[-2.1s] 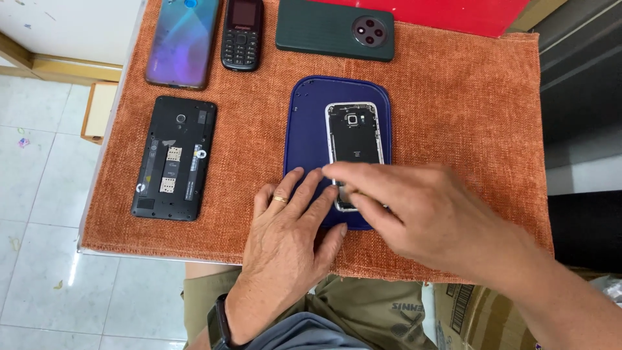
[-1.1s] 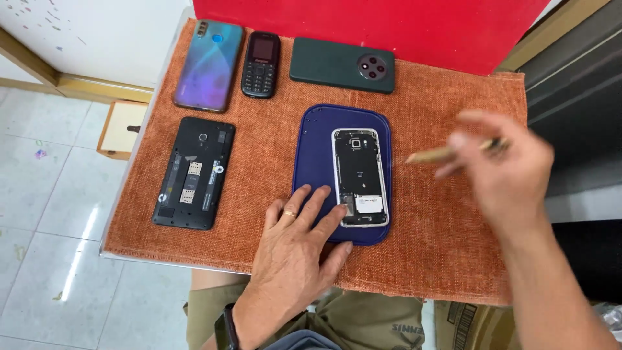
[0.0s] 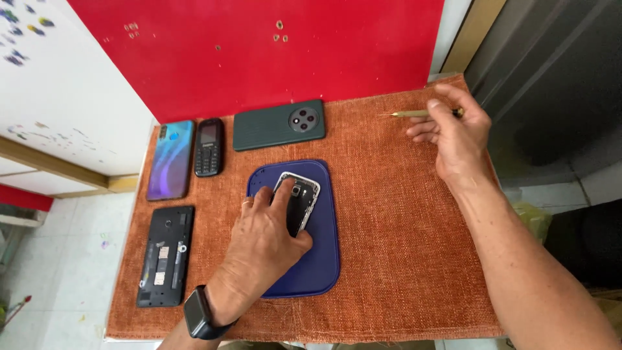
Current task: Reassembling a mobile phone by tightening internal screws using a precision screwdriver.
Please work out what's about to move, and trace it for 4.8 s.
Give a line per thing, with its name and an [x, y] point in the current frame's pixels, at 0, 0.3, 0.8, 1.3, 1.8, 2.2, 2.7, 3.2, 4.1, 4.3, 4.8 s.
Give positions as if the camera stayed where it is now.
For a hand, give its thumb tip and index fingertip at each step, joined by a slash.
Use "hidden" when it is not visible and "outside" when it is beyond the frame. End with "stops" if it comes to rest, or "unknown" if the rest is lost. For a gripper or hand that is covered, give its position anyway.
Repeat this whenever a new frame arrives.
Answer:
white-edged phone with back cover removed: [294, 214] [298, 215] [378, 179] [387, 145] stops
black phone with exposed SIM slots: [166, 256] [166, 256] [166, 256] [166, 256] [161, 248] [260, 253] [300, 226] [300, 236] stops
gold precision screwdriver: [424, 114] [441, 105] [441, 99] [445, 86] [436, 102] [378, 123] [311, 134] [289, 162] [272, 180] [282, 176] [288, 175]
left hand: [301, 234]/[288, 179] [297, 242]/[295, 184] [404, 189]/[369, 149] [238, 225]/[219, 216] [174, 267]/[156, 226] [250, 280]/[239, 243] [306, 241]/[289, 211] [302, 301]/[288, 267] [265, 292]/[266, 280] [261, 288]/[263, 273] [251, 206]/[244, 186]
right hand: [427, 103]/[432, 87] [450, 94]/[455, 81] [453, 94]/[461, 83] [461, 105]/[455, 95] [446, 99]/[452, 85] [387, 113]/[392, 91] [308, 135]/[318, 110] [282, 160]/[285, 135] [266, 179]/[268, 151] [276, 175]/[283, 145] [285, 172]/[292, 144]

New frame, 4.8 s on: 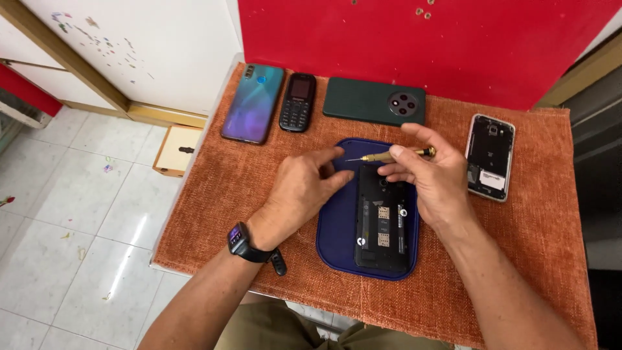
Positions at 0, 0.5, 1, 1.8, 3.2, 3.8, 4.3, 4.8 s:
gold precision screwdriver: [391, 156] [401, 165] [424, 192] [414, 196] stops
left hand: [346, 175]/[340, 153] [341, 177]/[346, 159] [338, 183]/[334, 184] [336, 198]/[328, 197] [359, 209]/[360, 191] [358, 203]/[361, 191] [362, 208]/[363, 192] [351, 201]/[360, 195]
right hand: [394, 151]/[404, 125] [405, 159]/[413, 134] [429, 186]/[434, 159] [416, 192]/[423, 168] [413, 194]/[423, 164] stops

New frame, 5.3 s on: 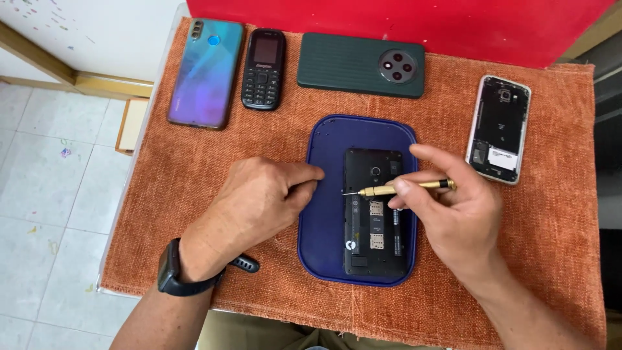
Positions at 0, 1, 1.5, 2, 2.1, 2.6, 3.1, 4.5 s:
gold precision screwdriver: [398, 189] [385, 209] [411, 184] [404, 185] [404, 185] [411, 192] [401, 209] [396, 206]
left hand: [309, 182]/[324, 177] [317, 183]/[322, 176] [342, 209]/[349, 181] [352, 202]/[355, 184] [352, 202]/[354, 184] [347, 195]/[347, 184] [345, 191]/[338, 188] [324, 173]/[322, 162]
right hand: [399, 186]/[412, 151] [373, 207]/[387, 187] [415, 177]/[424, 142] [412, 175]/[409, 147] [413, 175]/[412, 145] [416, 188]/[434, 150] [396, 209]/[421, 184] [389, 199]/[393, 168]

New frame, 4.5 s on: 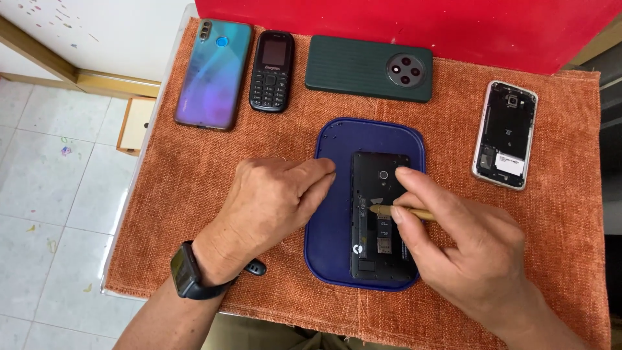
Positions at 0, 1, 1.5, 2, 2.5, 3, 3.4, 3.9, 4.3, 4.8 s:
gold precision screwdriver: [406, 212] hidden hidden hidden [358, 194] [370, 194] [391, 190] [405, 190] [493, 232] [480, 224]
left hand: [333, 178]/[331, 166] [325, 172]/[311, 182] [325, 176]/[343, 170] [317, 197]/[359, 201] [319, 196]/[367, 195] [314, 194]/[364, 197] [273, 142]/[303, 131] [272, 144]/[304, 140] [376, 229]/[388, 214] [390, 255]/[395, 226]
right hand: [398, 204]/[403, 174] [360, 206]/[319, 157] [351, 197]/[333, 150] [350, 199]/[334, 156] [351, 194]/[324, 159] [358, 197]/[332, 158] [378, 192]/[372, 157] [393, 189]/[397, 148] [490, 235]/[524, 202] [471, 235]/[500, 203]

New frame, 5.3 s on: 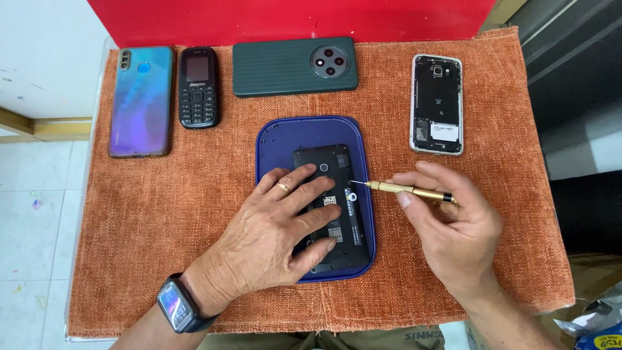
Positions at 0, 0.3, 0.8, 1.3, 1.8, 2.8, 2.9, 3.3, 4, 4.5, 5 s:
gold precision screwdriver: [406, 191] [406, 192] [405, 193] [410, 194] [429, 147] [395, 168] [395, 168] [396, 167] [398, 158] stops
left hand: [335, 242]/[337, 213] [339, 240]/[339, 201] [352, 232]/[344, 173] [353, 231]/[349, 184] [353, 221]/[354, 187] [334, 195]/[339, 173] [334, 196]/[340, 173] [333, 196]/[340, 176] [333, 197]/[340, 177] [333, 197]/[340, 177] [336, 200]/[344, 172]
right hand: [400, 202]/[416, 164] [399, 203]/[414, 168] [397, 206]/[408, 175] [404, 205]/[421, 171] [421, 130]/[446, 94] [392, 145]/[391, 124] [388, 148]/[389, 126] [389, 146]/[391, 123] [393, 142]/[394, 113] stops

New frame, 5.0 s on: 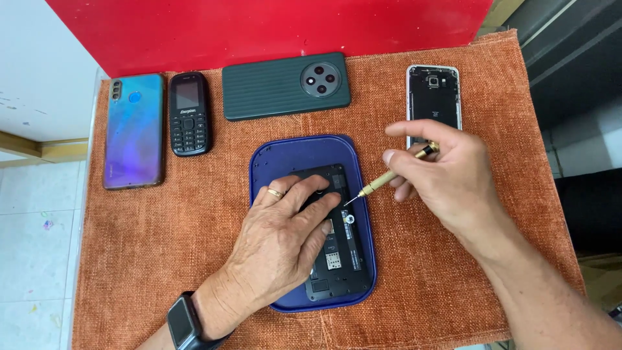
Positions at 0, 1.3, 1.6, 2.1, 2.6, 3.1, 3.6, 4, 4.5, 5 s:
gold precision screwdriver: [392, 175] [390, 173] [390, 174] [397, 173] [393, 179] [387, 188] [372, 191] [358, 195] [361, 191] [340, 197]
left hand: [330, 224]/[337, 194] [330, 223]/[339, 196] [334, 230]/[344, 197] [333, 232]/[345, 202] [330, 223]/[338, 198] [327, 225]/[336, 200] [327, 314]/[330, 287] [330, 315]/[329, 289] [329, 316]/[327, 292] [326, 316]/[326, 293]
right hand: [385, 159]/[384, 132] [383, 159]/[381, 138] [382, 158]/[379, 139] [390, 158]/[389, 132] [387, 160]/[386, 135] [378, 175]/[379, 145] [334, 187]/[328, 160] [335, 196]/[307, 150] [342, 192]/[324, 160] [350, 208]/[316, 168]

